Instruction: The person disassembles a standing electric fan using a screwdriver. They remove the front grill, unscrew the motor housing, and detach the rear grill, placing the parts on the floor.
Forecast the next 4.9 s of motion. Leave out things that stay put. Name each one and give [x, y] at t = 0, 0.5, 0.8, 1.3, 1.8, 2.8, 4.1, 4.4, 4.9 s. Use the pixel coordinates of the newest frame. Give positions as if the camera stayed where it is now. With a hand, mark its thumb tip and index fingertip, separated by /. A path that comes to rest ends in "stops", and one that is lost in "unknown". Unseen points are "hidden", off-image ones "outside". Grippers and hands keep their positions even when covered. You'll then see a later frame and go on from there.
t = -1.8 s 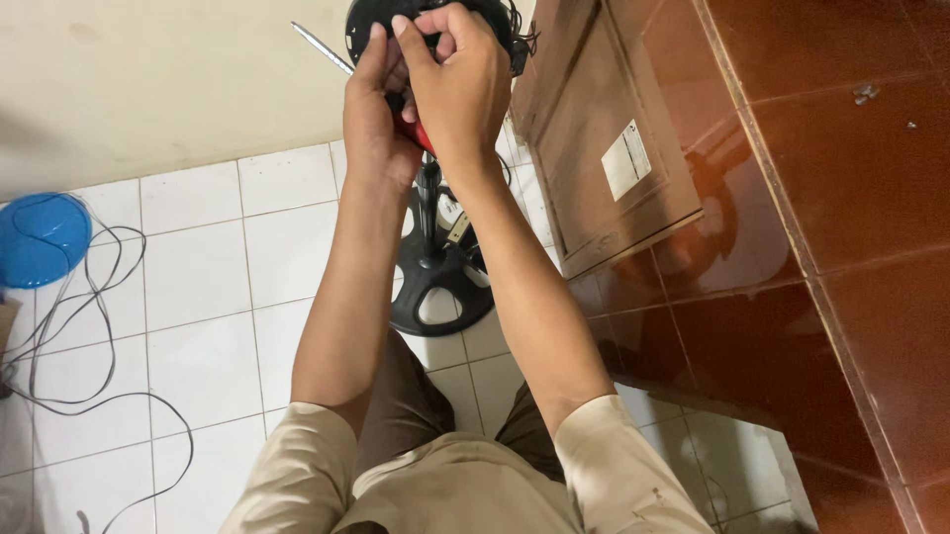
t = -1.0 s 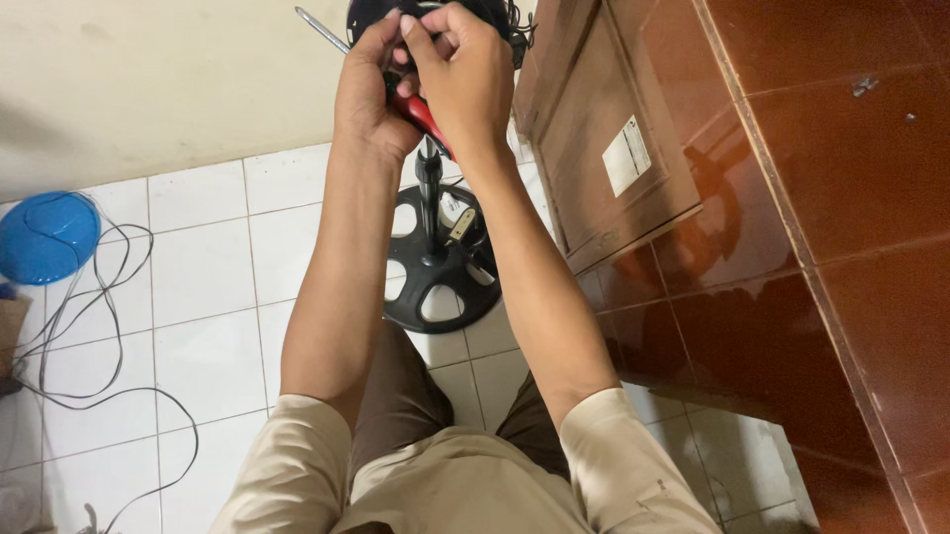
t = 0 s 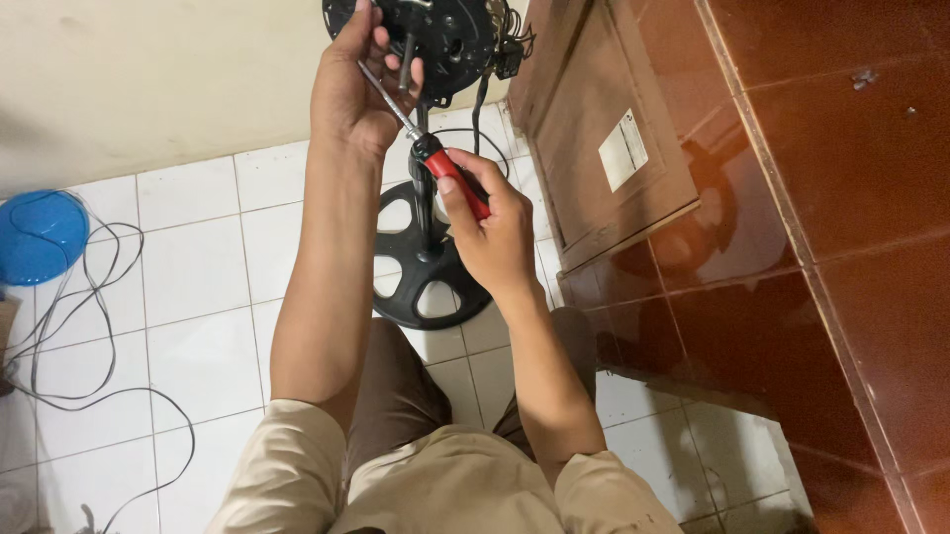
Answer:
large screwdriver with red and black handle: [425, 145] [446, 124] [460, 101] [466, 53] [459, 55] [461, 39] [467, 40] stops
small silver screw: [361, 4] outside outside outside [416, 39] [423, 35] [427, 53] [429, 57] hidden
left hand: outside/[373, 17] outside/[388, 15] outside/[405, 7] outside/[421, 11] [409, 39]/[427, 54] [415, 38]/[428, 49] [427, 58]/[437, 67] [428, 64]/[439, 72] [431, 57]/[445, 76]
right hand: [445, 179]/[452, 153] [466, 161]/[475, 143] [477, 133]/[487, 121] [475, 82]/[487, 83] [468, 82]/[481, 80] [463, 71]/[481, 64] [467, 78]/[487, 57] [465, 79]/[488, 61] [468, 77]/[492, 62]

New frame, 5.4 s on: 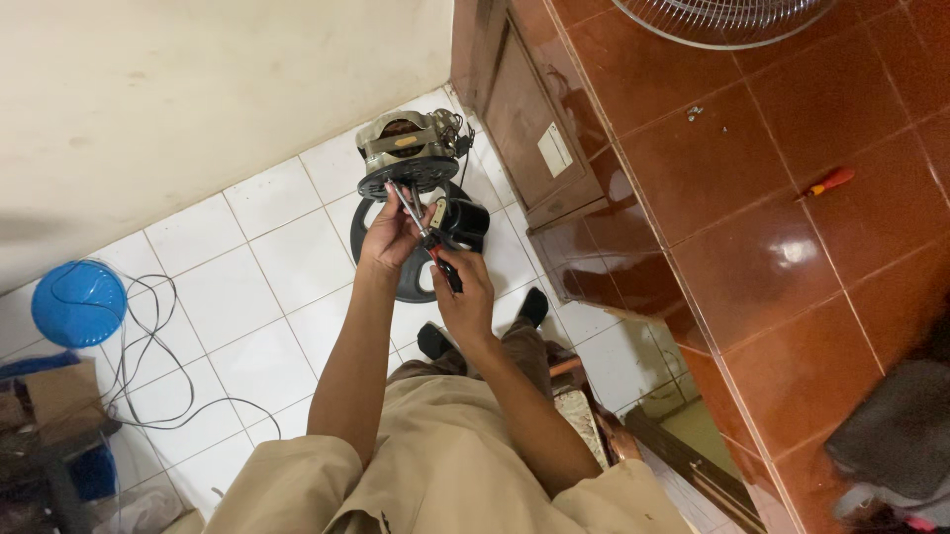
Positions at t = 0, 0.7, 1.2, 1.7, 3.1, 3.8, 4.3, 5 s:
large screwdriver with red and black handle: [427, 240] [432, 242] [433, 240] [434, 239] [438, 237] [445, 253] [440, 241] [436, 241]
left hand: [388, 187]/[400, 192] [392, 186]/[404, 193] [394, 185]/[406, 191] [405, 186]/[413, 194] [423, 191]/[436, 194] [431, 203]/[443, 213] [434, 210]/[438, 209] [413, 203]/[403, 195]
right hand: [433, 269]/[443, 252] [438, 271]/[444, 252] [437, 269]/[445, 251] [441, 262]/[448, 246] [447, 250]/[449, 254] [454, 249]/[444, 268] [430, 252]/[443, 254] [426, 253]/[438, 257]

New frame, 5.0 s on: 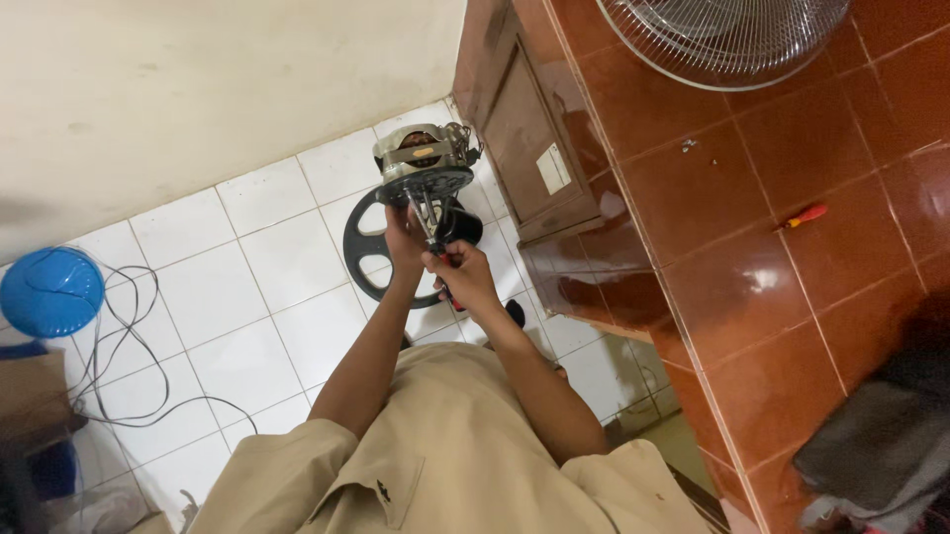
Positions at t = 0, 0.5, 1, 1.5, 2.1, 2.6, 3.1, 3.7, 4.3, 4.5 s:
large screwdriver with red and black handle: [435, 248] [435, 250] [430, 251] [441, 254] [453, 251] [445, 255] [453, 251] [454, 249] [462, 249] [462, 249]
left hand: [412, 210]/[403, 201] [413, 211]/[405, 204] [417, 204]/[412, 199] [424, 206]/[415, 211] [435, 205]/[423, 213] [435, 205]/[425, 214] [438, 202]/[426, 207] [441, 199]/[428, 212] [440, 202]/[422, 191] [438, 204]/[402, 141]
right hand: [425, 259]/[436, 263] [435, 253]/[430, 264] [431, 251]/[428, 261] [432, 261]/[446, 257] [447, 259]/[448, 262] [454, 249]/[439, 263] [437, 265]/[456, 256] [460, 248]/[449, 263] [454, 256]/[470, 257] [452, 257]/[468, 257]

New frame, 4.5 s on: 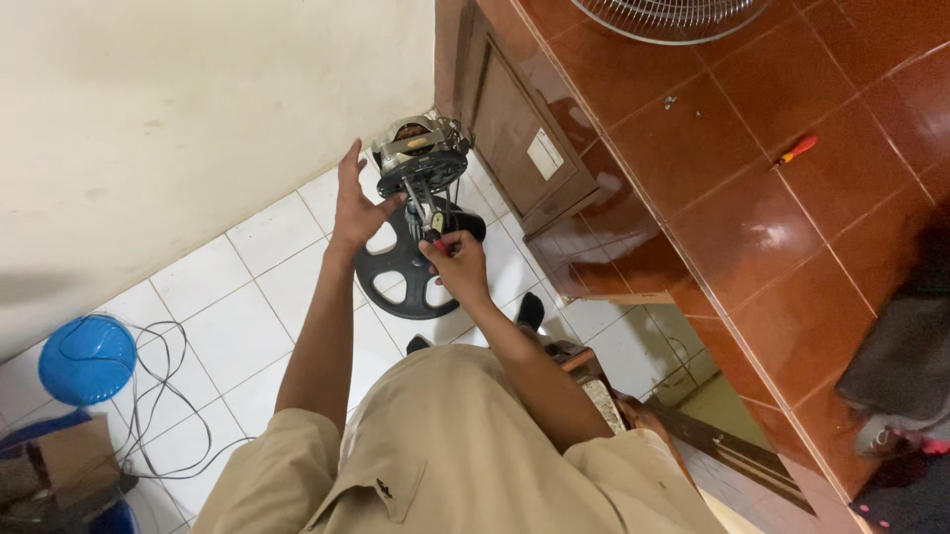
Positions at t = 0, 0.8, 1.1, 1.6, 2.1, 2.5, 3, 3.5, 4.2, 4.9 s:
large screwdriver with red and black handle: [432, 236] [441, 238] [441, 236] [439, 240] [449, 225] [447, 225] stops
left hand: [403, 197]/[358, 140] [410, 195]/[394, 122] [410, 192]/[392, 121] [417, 191]/[397, 127] [415, 182]/[392, 126] [411, 186]/[396, 127] [413, 178]/[393, 126] [413, 179]/[407, 138] stops
right hand: [422, 243]/[440, 243] [441, 237]/[443, 248] [444, 230]/[441, 245] [433, 244]/[445, 250] [446, 231]/[458, 242] [447, 225]/[455, 252] [442, 222]/[443, 248] [441, 223]/[440, 244] [439, 219]/[432, 245] [434, 237]/[444, 223]

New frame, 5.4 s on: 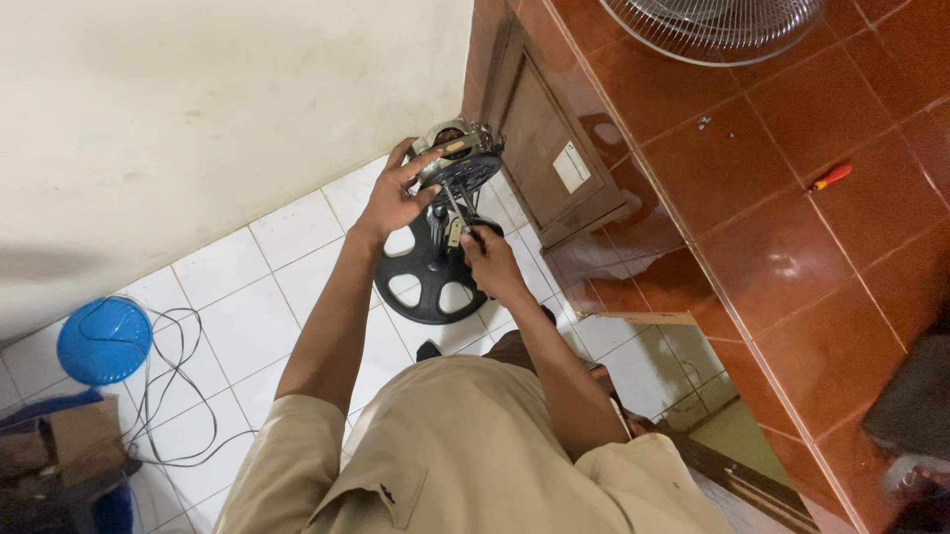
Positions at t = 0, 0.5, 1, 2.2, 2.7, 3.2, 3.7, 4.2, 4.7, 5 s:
large screwdriver with red and black handle: [468, 236] [468, 237] [470, 237] [467, 253] [464, 262] [470, 259] [476, 247] [533, 215] [590, 195] [620, 188]
left hand: [436, 192]/[441, 151] [435, 192]/[438, 154] [436, 191]/[436, 154] [461, 220]/[467, 225] [458, 221]/[460, 211] [468, 224]/[469, 213] [475, 218]/[477, 215] [532, 201]/[533, 196] [595, 179]/[595, 180] [618, 170]/[618, 173]
right hand: [464, 237]/[460, 239] [465, 237]/[459, 242] [467, 233]/[462, 242] [469, 239]/[461, 252] [469, 244]/[456, 262] [477, 236]/[461, 257] [487, 226]/[473, 235] [546, 194]/[541, 187] [604, 182]/[590, 180] [632, 182]/[622, 174]

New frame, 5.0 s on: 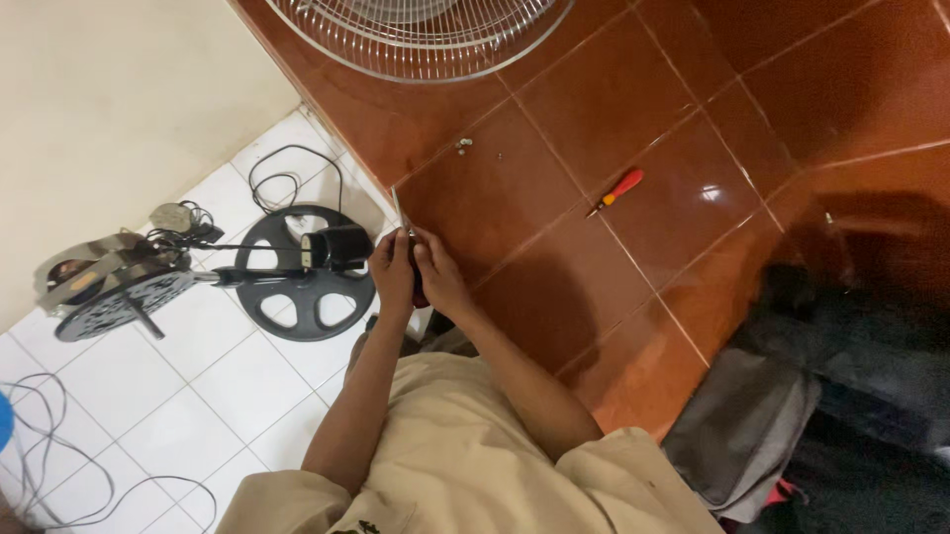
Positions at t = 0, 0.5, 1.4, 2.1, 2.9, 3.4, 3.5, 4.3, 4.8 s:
large screwdriver with red and black handle: [411, 249] [433, 213] [432, 215] [404, 231] [173, 318] [124, 346] [123, 347] [150, 318] [141, 326]
small silver screw: hidden [473, 141] [467, 135] [347, 197] [179, 283] [139, 308] [138, 309] [130, 281] [177, 262]
left hand: [403, 230]/[411, 228] [432, 202]/[434, 199] [434, 200]/[428, 202] [409, 213]/[409, 220] [174, 292]/[187, 287] [133, 322]/[141, 315] [131, 321]/[140, 315] [143, 290]/[161, 286] [139, 294]/[139, 293]
right hand: [420, 244]/[415, 228] [469, 185]/[469, 177] [465, 142]/[468, 137] [428, 206]/[431, 205] [199, 278]/[202, 284] [167, 303]/[169, 307] [165, 302]/[169, 308] [152, 283]/[140, 276] [191, 263]/[188, 256]

